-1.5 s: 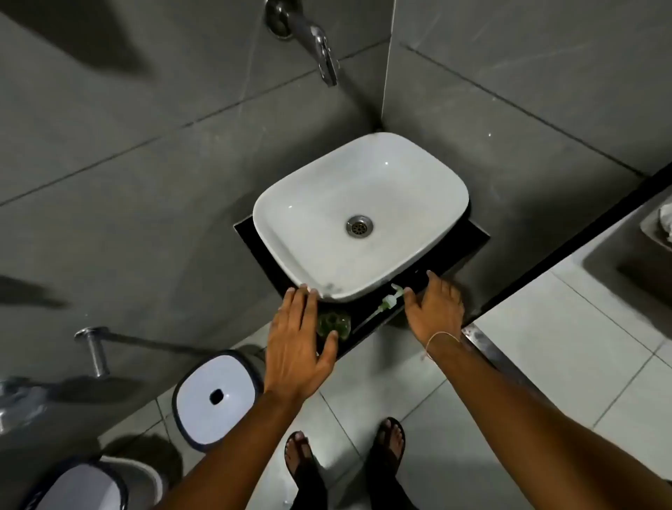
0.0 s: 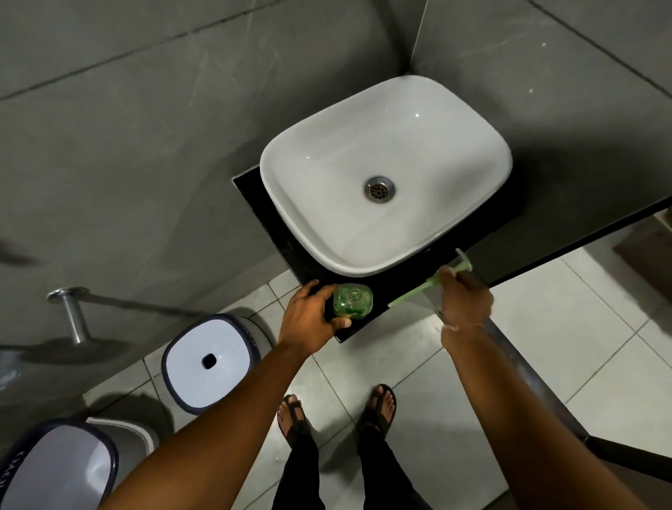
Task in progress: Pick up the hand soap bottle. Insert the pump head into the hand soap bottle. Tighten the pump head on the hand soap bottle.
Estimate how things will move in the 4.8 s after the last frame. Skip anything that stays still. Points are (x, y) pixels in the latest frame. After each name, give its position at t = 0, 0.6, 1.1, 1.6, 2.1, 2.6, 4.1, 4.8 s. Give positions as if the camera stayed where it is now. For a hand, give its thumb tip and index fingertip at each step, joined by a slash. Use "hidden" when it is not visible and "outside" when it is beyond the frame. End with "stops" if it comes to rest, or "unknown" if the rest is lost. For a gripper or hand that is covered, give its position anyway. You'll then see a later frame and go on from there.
white and green pump head with tube: (445, 274) (377, 266) (355, 285) (352, 289) (353, 288) (354, 287) (353, 293) (350, 292)
right hand: (446, 268)/(441, 288) (371, 275)/(383, 262) (354, 298)/(361, 277) (354, 305)/(356, 284) (351, 306)/(359, 287) (349, 308)/(361, 286) (355, 309)/(357, 290) (344, 310)/(361, 286)

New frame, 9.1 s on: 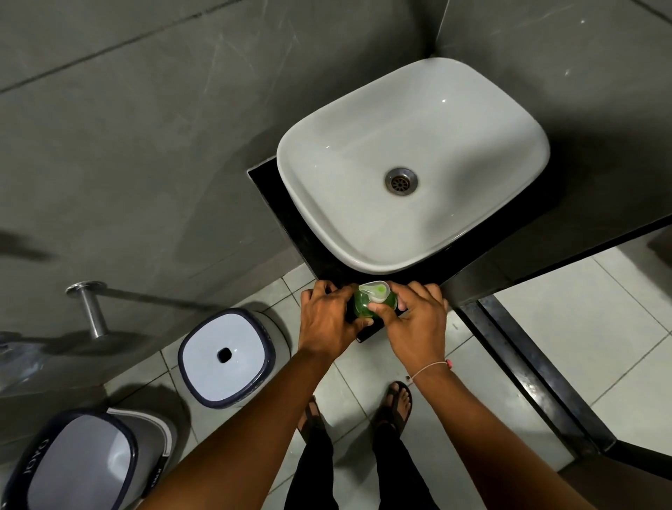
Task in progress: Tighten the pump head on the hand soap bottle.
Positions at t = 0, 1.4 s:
right hand: (371, 304)/(379, 286) (389, 298)/(367, 292)

